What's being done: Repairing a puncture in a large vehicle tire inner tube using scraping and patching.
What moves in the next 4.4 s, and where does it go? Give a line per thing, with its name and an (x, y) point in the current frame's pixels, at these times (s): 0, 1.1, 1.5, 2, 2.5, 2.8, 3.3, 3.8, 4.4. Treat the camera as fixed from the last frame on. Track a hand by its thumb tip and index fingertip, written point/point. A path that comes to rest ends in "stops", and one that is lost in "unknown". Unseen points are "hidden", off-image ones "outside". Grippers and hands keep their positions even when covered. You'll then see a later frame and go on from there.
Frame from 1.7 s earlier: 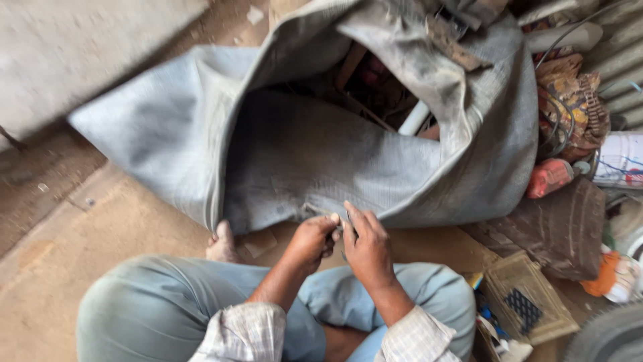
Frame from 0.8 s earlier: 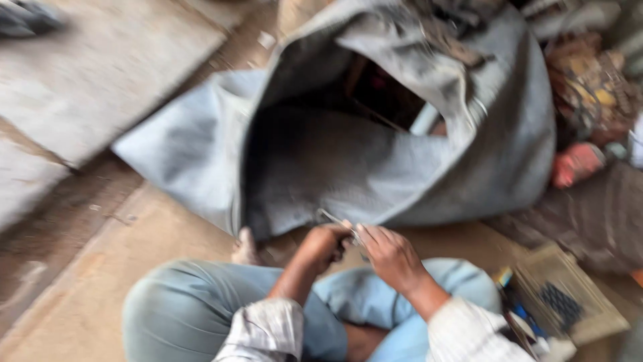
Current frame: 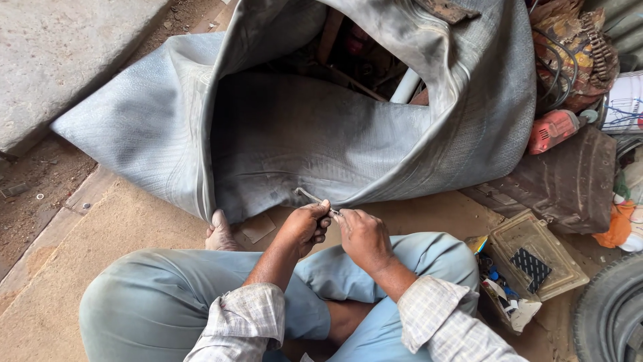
left hand: (327, 200)/(329, 215) (329, 203)/(330, 217) (331, 206)/(329, 218) (332, 207)/(329, 219) (329, 206)/(328, 217) (330, 209)/(326, 219) (333, 209)/(333, 220) (338, 211)/(333, 221) (338, 212)/(335, 223)
right hand: (337, 218)/(341, 212) (338, 219)/(348, 222) (337, 214)/(336, 228) (337, 226)/(343, 211) (345, 226)/(341, 221) (335, 221)/(341, 224) (339, 216)/(348, 215) (346, 230)/(346, 222) (348, 216)/(344, 227)

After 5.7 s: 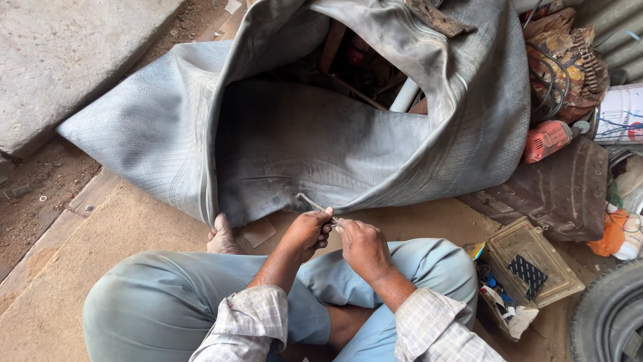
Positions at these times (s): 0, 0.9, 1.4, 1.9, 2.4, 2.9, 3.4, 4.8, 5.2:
left hand: (330, 208)/(331, 222) (331, 208)/(330, 221) (340, 215)/(337, 228) (343, 218)/(338, 227) (342, 216)/(339, 227) (340, 213)/(336, 223) (333, 207)/(330, 225) stops
right hand: (339, 228)/(340, 222) (342, 219)/(340, 227) (344, 229)/(351, 236) (345, 226)/(350, 238) (348, 221)/(343, 235) (349, 235)/(348, 218) (350, 235)/(347, 221) (340, 220)/(335, 231) (337, 224)/(338, 235)

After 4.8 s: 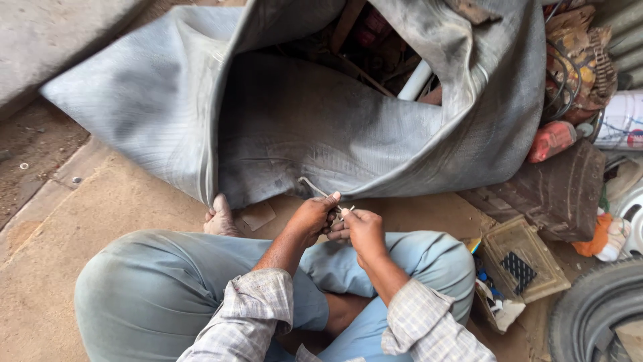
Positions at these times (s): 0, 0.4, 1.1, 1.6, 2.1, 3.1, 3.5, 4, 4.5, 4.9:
right hand: (345, 211)/(339, 222) (343, 214)/(342, 226) (346, 223)/(347, 209) (340, 218)/(344, 212) (339, 213)/(341, 214) (345, 211)/(340, 226) (344, 212)/(343, 224) (341, 222)/(348, 221) (343, 221)/(347, 224) (338, 212)/(342, 225)

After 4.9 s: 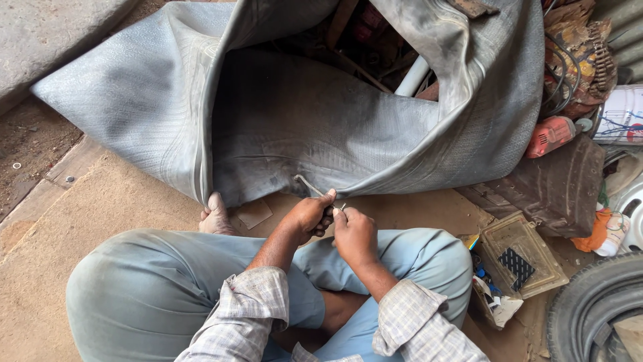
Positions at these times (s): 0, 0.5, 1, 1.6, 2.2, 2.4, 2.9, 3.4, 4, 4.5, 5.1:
small metal valve key: (342, 208) (336, 212) (335, 210) (339, 202) (344, 194) (350, 197) (348, 198) (344, 198) (347, 214) (331, 206) (362, 202)
left hand: (334, 189)/(329, 212) (335, 190)/(327, 212) (334, 191)/(330, 212) (318, 181)/(325, 202) (326, 179)/(329, 197) (328, 178)/(330, 197) (329, 178)/(332, 198) (332, 183)/(330, 201) (323, 178)/(342, 194) (322, 182)/(338, 198) (332, 214)/(311, 191)
right hand: (335, 208)/(339, 222) (339, 215)/(346, 218) (341, 216)/(341, 206) (336, 230)/(339, 227) (348, 199)/(347, 196) (349, 198)/(349, 196) (344, 199)/(349, 197) (344, 202)/(347, 197) (349, 204)/(347, 202) (330, 211)/(332, 204) (367, 192)/(365, 186)

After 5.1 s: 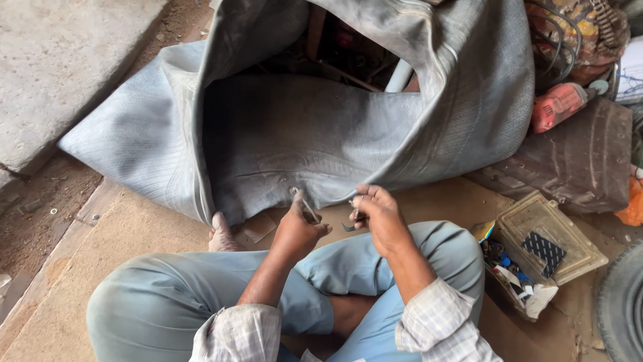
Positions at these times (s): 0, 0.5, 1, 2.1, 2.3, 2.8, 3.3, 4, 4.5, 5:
small metal valve key: (357, 205) (349, 202) (340, 199) (335, 204) (335, 205) (333, 214) stops
bent metal valve stem: (305, 204) (308, 191) (310, 190) (308, 191) (308, 192) (327, 205) stops
left hand: (329, 222)/(307, 201) (327, 204)/(327, 191) (326, 199)/(329, 190) (326, 201)/(332, 193) (328, 204)/(332, 192) (328, 185)/(316, 193) (329, 185)/(318, 195) (330, 186)/(316, 194) (327, 184)/(317, 194) (325, 182)/(317, 192)
right hand: (359, 195)/(358, 189) (344, 208)/(345, 192) (340, 202)/(342, 196) (340, 210)/(337, 193) (342, 213)/(339, 197) (335, 221)/(337, 209) (336, 221)/(337, 211) (337, 212)/(337, 222) (335, 209)/(335, 206) (338, 218)/(329, 201)

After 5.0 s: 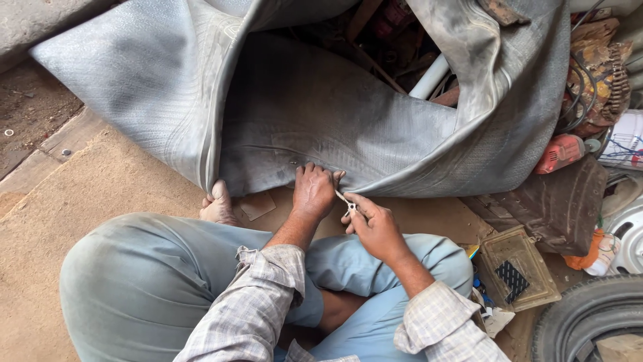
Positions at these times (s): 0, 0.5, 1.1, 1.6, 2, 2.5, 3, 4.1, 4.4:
small metal valve key: (352, 208) (352, 207) (347, 202) (352, 200) (349, 205) (353, 198) (345, 203) (390, 191) (368, 185)
bent metal valve stem: (341, 195) (342, 194) (341, 195) (340, 195) (339, 193) (337, 192) (333, 194) (326, 205) (317, 182)
left hand: (343, 173)/(329, 181) (343, 172)/(330, 180) (344, 172)/(329, 181) (344, 175)/(327, 181) (341, 172)/(327, 180) (339, 171)/(326, 181) (339, 171)/(327, 181) (324, 197)/(317, 192) (324, 193)/(326, 185)
right hand: (355, 212)/(347, 194) (351, 213)/(352, 190) (348, 206)/(355, 209) (347, 201)/(344, 213) (352, 196)/(344, 210) (357, 204)/(357, 198) (368, 201)/(370, 191) (387, 196)/(385, 192) (372, 187)/(369, 183)

